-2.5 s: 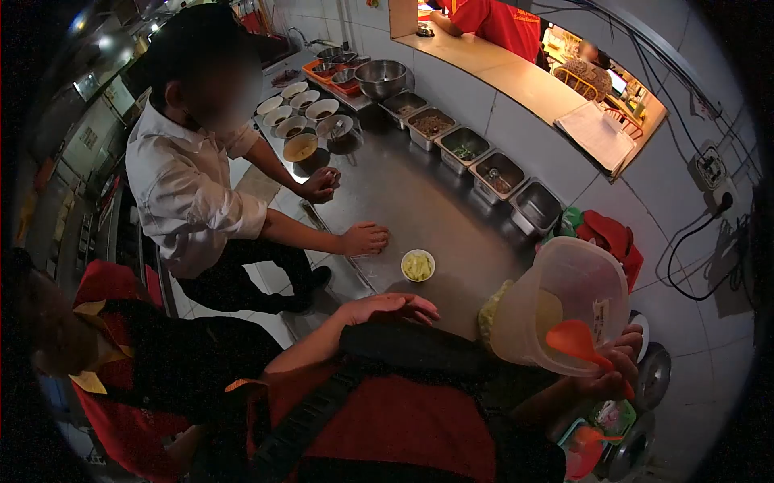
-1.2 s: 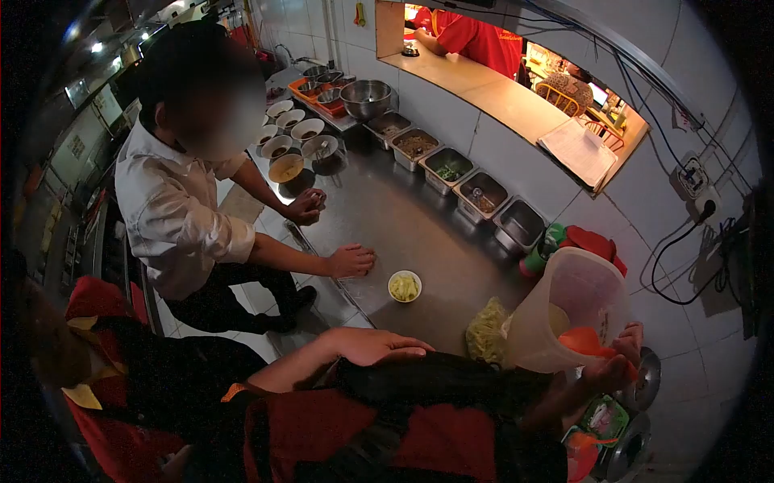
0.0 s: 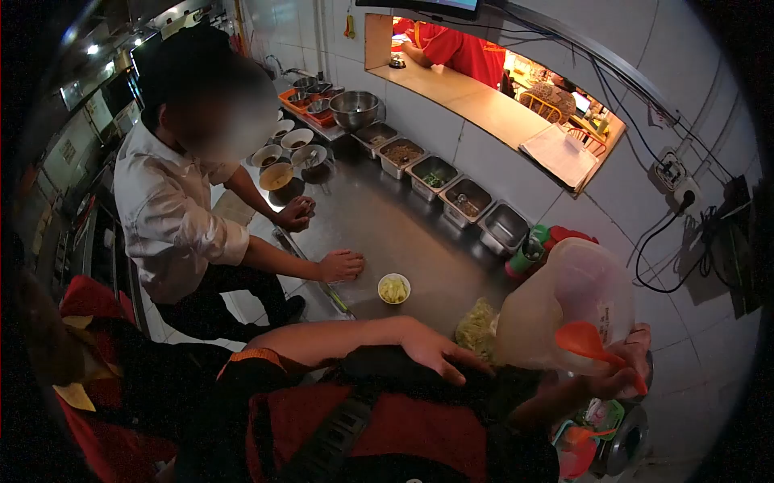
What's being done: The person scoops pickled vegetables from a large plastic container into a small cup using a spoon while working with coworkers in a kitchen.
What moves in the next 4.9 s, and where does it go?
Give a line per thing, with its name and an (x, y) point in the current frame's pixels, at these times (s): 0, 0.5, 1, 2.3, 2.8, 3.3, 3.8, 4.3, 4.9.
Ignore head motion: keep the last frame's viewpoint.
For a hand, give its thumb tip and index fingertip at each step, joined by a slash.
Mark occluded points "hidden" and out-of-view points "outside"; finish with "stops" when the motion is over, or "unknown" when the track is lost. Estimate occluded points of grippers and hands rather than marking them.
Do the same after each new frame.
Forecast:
translucent plastic pitcher: (566, 307) (591, 330) (584, 320) (477, 286) (453, 262) (449, 263) (446, 270) (447, 277) (449, 277)
orange plastic ladle: (590, 345) (611, 369) (606, 357) (508, 288) hidden hidden hidden hidden hidden
left hand: (467, 376)/(490, 369) (459, 373)/(492, 362) (447, 386)/(489, 365) (440, 372)/(486, 363) (411, 348)/(446, 330) (403, 344)/(436, 324) (386, 377)/(424, 349) (388, 450)/(422, 415) outside/(377, 465)
right hand: (633, 367)/(612, 358) (645, 394)/(637, 379) (637, 368)/(629, 355) (503, 280)/(500, 283) (468, 258)/(469, 259) (458, 274)/(458, 274) (453, 275)/(455, 277) stops

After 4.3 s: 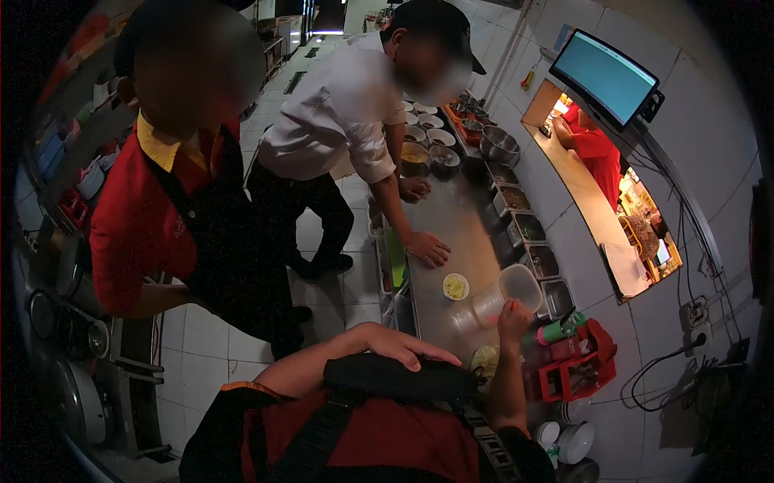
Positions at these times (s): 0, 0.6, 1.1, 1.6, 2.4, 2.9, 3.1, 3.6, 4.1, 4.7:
translucent plastic pitcher: (507, 297) (507, 298) (510, 298) (513, 292) (521, 276) (520, 276) (520, 276) (510, 287) (535, 255) (420, 255)
orange plastic ladle: hidden hidden hidden hidden hidden hidden hidden hidden (538, 272) (438, 266)
left hand: (419, 372)/(457, 362) (352, 409)/(392, 385) (391, 388)/(427, 377) (425, 337)/(449, 333) (441, 316)/(451, 318) (443, 319)/(454, 321) (434, 321)/(451, 320) (421, 319)/(444, 314) (421, 323)/(443, 315) (385, 333)/(401, 318)
right hand: (511, 297)/(511, 303) (510, 296)/(511, 300) (512, 297)/(512, 303) (513, 295)/(514, 299) (518, 281)/(517, 286) (517, 281)/(517, 286) (517, 281)/(517, 285) (527, 280)/(527, 286) (557, 271)/(554, 276) (466, 272)/(463, 269)

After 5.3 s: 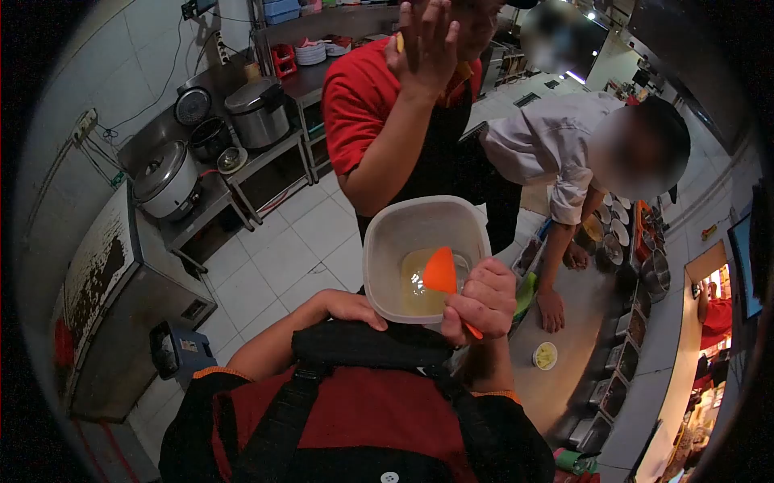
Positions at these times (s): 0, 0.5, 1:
translucent plastic pitcher: (426, 258) (219, 279) (198, 218)
orange plastic ladle: (445, 278) (232, 291) (208, 220)
left hand: (382, 326)/(392, 324) (235, 346)/(273, 335) (189, 284)/(225, 277)
right hand: (450, 302)/(453, 298) (241, 300)/(242, 298) (211, 216)/(214, 220)

